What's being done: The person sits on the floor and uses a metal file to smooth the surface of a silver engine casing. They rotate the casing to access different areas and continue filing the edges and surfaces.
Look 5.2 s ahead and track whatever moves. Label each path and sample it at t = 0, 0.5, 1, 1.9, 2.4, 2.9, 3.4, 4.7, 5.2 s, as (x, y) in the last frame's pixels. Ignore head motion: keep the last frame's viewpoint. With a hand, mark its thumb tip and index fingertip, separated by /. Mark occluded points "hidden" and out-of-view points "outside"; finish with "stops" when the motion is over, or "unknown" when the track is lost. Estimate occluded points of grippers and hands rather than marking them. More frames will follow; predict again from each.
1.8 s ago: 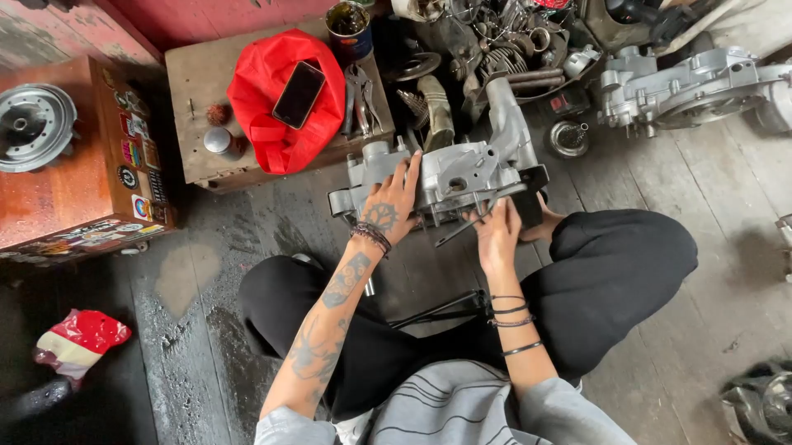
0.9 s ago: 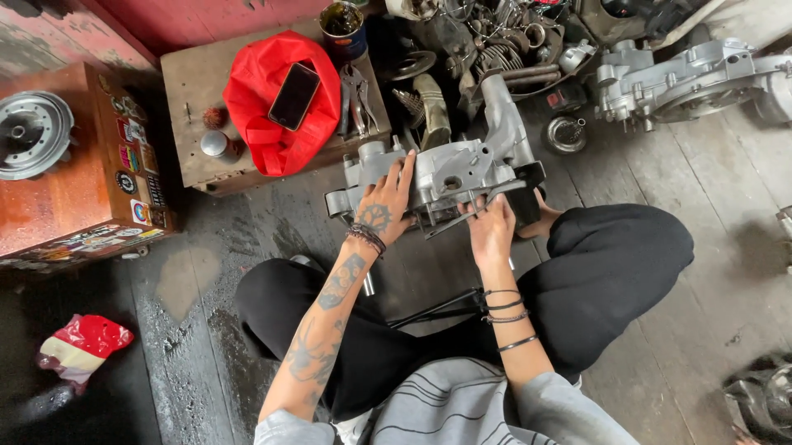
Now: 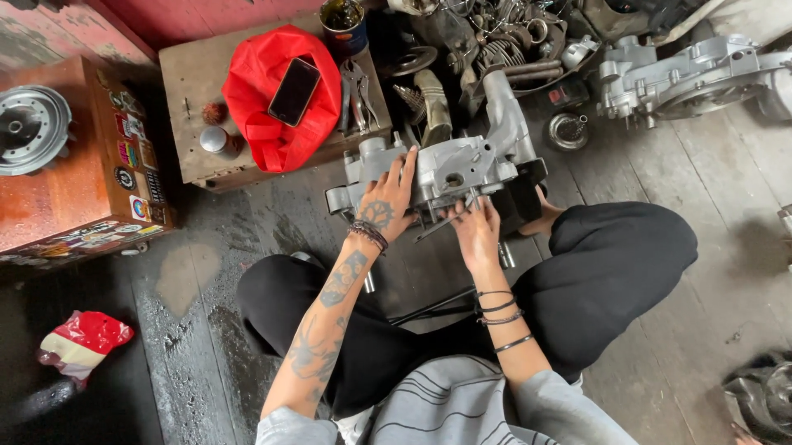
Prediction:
flat metal file: (448, 220) (452, 216) (481, 204) (529, 210) (475, 213) (449, 241) (471, 227) (462, 235) (451, 230)
silver engine casing: (443, 168) (443, 169) (442, 169) (441, 170) (441, 168) (441, 168) (454, 172) (455, 169) (460, 168)
left hand: (412, 215)/(414, 148) (412, 216)/(414, 149) (412, 215)/(413, 149) (412, 215)/(413, 149) (412, 215)/(414, 149) (414, 214)/(413, 148) (472, 207)/(480, 170) (513, 155)/(507, 166) (496, 153)/(502, 140)
right hand: (475, 197)/(469, 203) (480, 196)/(470, 203) (480, 197)/(473, 205) (545, 194)/(534, 196) (500, 197)/(499, 196) (460, 215)/(463, 205) (477, 225)/(465, 228) (456, 230)/(447, 231) (452, 229)/(442, 236)

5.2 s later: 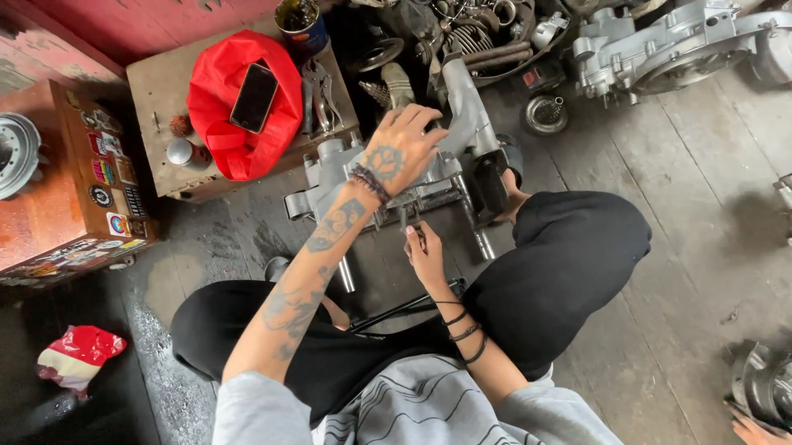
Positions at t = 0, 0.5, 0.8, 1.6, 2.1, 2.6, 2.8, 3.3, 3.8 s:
flat metal file: (410, 229) hidden hidden (458, 214) (433, 227) (427, 230) (431, 219) (434, 250) (426, 216)
silver engine casing: (400, 168) (394, 170) (387, 170) (385, 170) (376, 170) stops
left hand: (436, 150)/(439, 137) (418, 185)/(417, 182) (436, 201)/(431, 170) (383, 209)/(363, 146) (376, 202)/(370, 153) (375, 203)/(373, 156) (375, 203)/(372, 156) (372, 203)/(370, 156) (367, 205)/(370, 162)
right hand: (410, 228)/(402, 235) (414, 227)/(407, 228) (414, 227)/(407, 226) (460, 212)/(474, 181) (427, 195)/(428, 177) (426, 200)/(425, 181) (430, 185)/(431, 167) (425, 220)/(420, 203) (394, 210)/(423, 170)

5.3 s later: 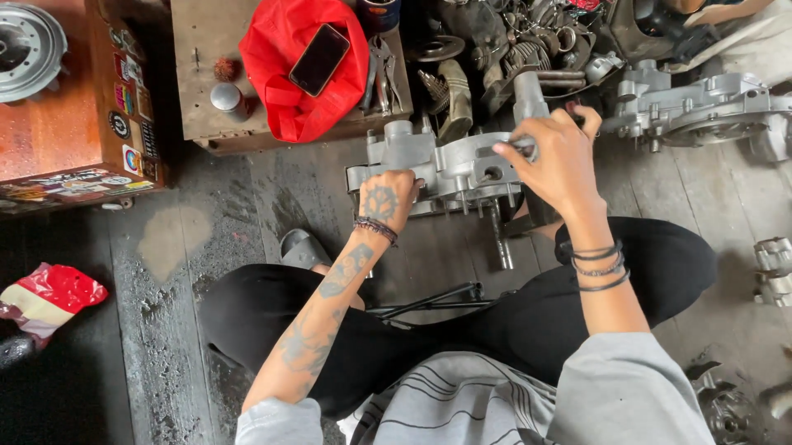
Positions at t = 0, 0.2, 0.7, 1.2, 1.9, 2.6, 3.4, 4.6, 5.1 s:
flat metal file: (522, 145) (527, 102) (487, 84) (528, 114) (575, 113) (564, 137) (579, 147) (556, 172) (544, 183)
left hand: (419, 186)/(407, 192) (424, 187)/(405, 190) (426, 192)/(401, 195) (427, 191)/(413, 169) (443, 204)/(452, 146) (437, 201)/(454, 145) (435, 201)/(453, 146) (429, 198)/(449, 147) (423, 192)/(451, 146)
right hand: (499, 148)/(515, 145) (457, 145)/(489, 130) (428, 147)/(459, 122) (476, 149)/(500, 133) (524, 135)/(549, 124) (533, 147)/(548, 142) (538, 162)/(566, 149) (498, 188)/(535, 177) (506, 189)/(541, 181)

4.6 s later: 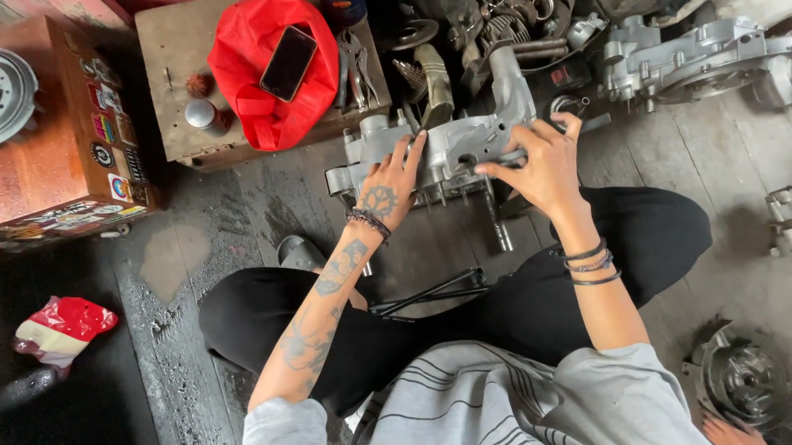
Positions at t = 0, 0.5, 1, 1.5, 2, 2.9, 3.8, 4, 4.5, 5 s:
flat metal file: (532, 148) (520, 162) (476, 245) (462, 240) (451, 241) (437, 250) (403, 213) (401, 213) (390, 219) (385, 244)
left hand: (410, 190)/(422, 135) (403, 184)/(423, 135) (411, 195)/(422, 135) (428, 184)/(422, 138) (397, 199)/(411, 145) (365, 192)/(354, 200) (347, 230)/(364, 182) (347, 229)/(365, 186) (349, 219)/(363, 184) (333, 204)/(339, 178)
right hand: (475, 172)/(512, 156) (483, 172)/(516, 160) (458, 241)/(465, 236) (454, 238)/(457, 231) (446, 242)/(445, 237) (430, 251)/(427, 237) (401, 209)/(394, 209) (397, 210)/(390, 210) (384, 217)/(380, 214) (374, 220)/(371, 223)

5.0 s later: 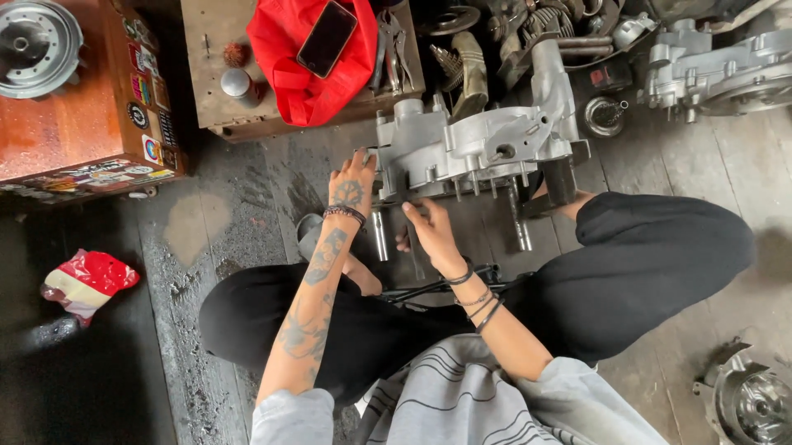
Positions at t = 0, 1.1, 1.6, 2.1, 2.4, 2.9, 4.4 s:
left hand: (362, 185)/(372, 160) (363, 191)/(372, 161) (365, 192)/(372, 161) (372, 188)/(374, 161) (383, 168)/(359, 149) (374, 162)/(345, 159) (377, 175)/(375, 154)
right hand: (404, 205)/(400, 208) (403, 212)/(401, 216) (411, 201)/(406, 210) (411, 193)/(407, 203) (411, 198)/(404, 208) (412, 207)/(410, 223) (408, 220)/(408, 226)

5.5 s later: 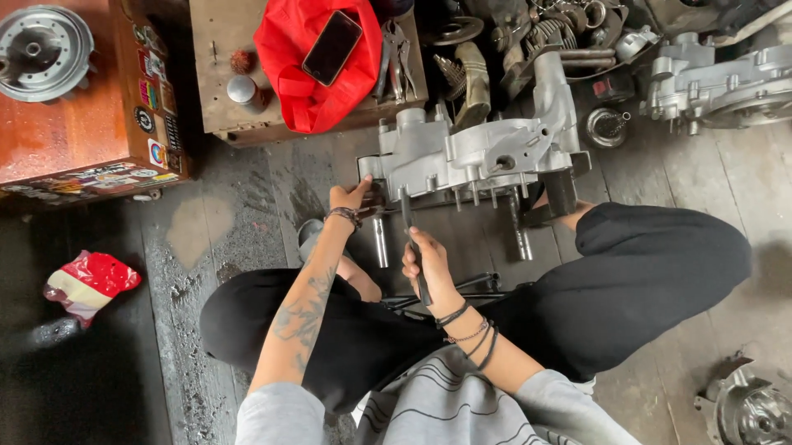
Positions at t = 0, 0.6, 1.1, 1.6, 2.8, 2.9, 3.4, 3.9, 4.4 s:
flat metal file: (413, 245) (414, 224) (415, 232) (405, 237) (448, 90) (409, 109) (399, 96) (416, 104) (402, 127)
left hand: (364, 179)/(363, 192) (367, 204)/(362, 199) (396, 212)/(378, 202) (382, 204)/(379, 204) (364, 190)/(360, 206) (356, 183)/(353, 197) (357, 179)/(355, 184) (362, 182)/(362, 186) (364, 181)/(366, 187)
right hand: (409, 227)/(414, 246) (408, 200)/(411, 217) (409, 213)/(409, 228) (400, 219)/(401, 231) (411, 158)/(427, 141) (396, 175)/(405, 157) (393, 143)/(398, 126) (409, 172)/(418, 151) (402, 192)/(406, 169)

